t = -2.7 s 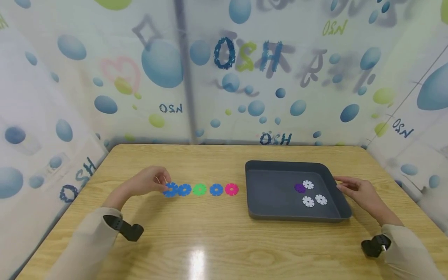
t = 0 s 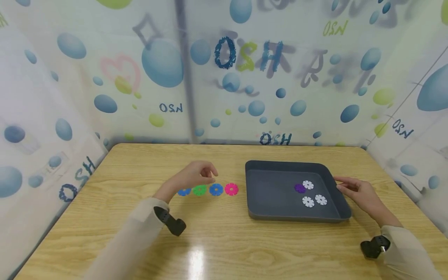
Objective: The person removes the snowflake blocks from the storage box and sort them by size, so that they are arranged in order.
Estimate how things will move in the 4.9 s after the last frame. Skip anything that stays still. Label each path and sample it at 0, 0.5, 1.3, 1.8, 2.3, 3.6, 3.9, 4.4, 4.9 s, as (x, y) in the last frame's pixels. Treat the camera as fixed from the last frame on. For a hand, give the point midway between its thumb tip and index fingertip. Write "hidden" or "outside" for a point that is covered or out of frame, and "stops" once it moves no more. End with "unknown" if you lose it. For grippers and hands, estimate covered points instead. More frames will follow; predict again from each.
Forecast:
white snowflake block: (308, 202) (308, 202) (308, 202) (308, 202) (308, 202) (309, 201) (309, 201) (306, 201) (289, 190)
left hand: (212, 179) (251, 184) (288, 192) (301, 197) (303, 200) (304, 202) (304, 200) (302, 198) (286, 188)

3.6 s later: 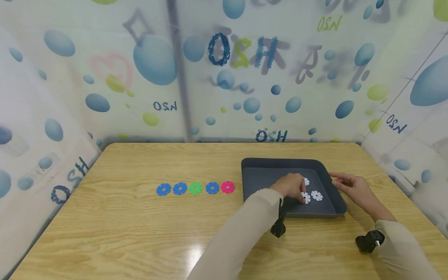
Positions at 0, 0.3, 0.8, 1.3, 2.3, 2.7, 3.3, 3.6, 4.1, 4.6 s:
white snowflake block: (305, 198) (305, 197) (302, 197) (285, 186) (224, 176) (189, 176) (150, 187) stops
left hand: (300, 199) (300, 197) (298, 194) (282, 185) (219, 174) (184, 174) (146, 184) (145, 187) stops

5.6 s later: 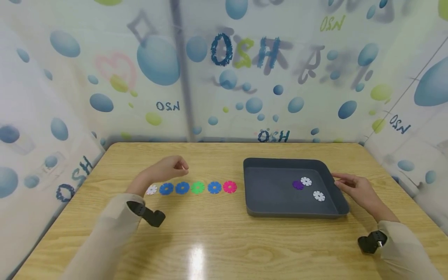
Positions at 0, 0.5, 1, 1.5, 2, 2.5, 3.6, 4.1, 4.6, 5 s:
purple snowflake block: (298, 185) (298, 185) (298, 185) (298, 185) (299, 184) (300, 184) (296, 185) (279, 179) (252, 176) (223, 179)
left hand: (183, 171) (231, 170) (274, 176) (293, 181) (295, 185) (294, 186) (291, 183) (274, 177) (247, 173) (217, 178)

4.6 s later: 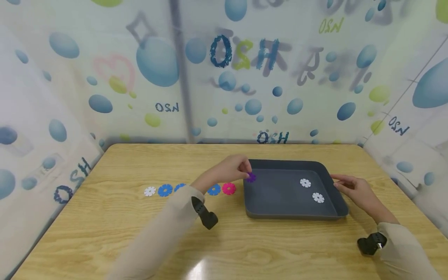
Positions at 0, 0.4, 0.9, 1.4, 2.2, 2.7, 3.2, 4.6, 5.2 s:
purple snowflake block: (251, 177) (222, 181) (175, 187) (142, 190) (137, 190) stops
left hand: (246, 175) (216, 179) (169, 184) (138, 188) (132, 189) (132, 189) (132, 187) (250, 181) (279, 183)

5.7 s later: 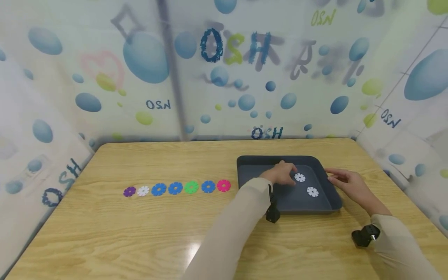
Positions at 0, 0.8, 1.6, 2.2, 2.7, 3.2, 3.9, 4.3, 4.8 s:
white snowflake block: (300, 177) (300, 178) (298, 180) (294, 179) (282, 176) (259, 173) (210, 170) (178, 173) (138, 182)
left hand: (293, 178) (297, 178) (292, 180) (289, 176) (277, 173) (254, 169) (205, 167) (173, 171) (133, 178)

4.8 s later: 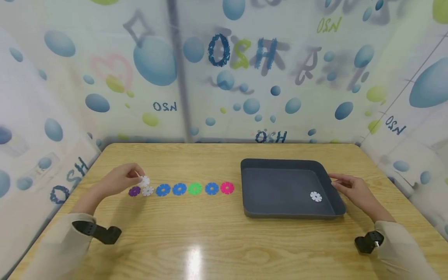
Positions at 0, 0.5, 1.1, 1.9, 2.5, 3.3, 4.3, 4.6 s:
white snowflake block: (144, 181) (121, 189) stops
left hand: (139, 178) (117, 186) (116, 188) unknown

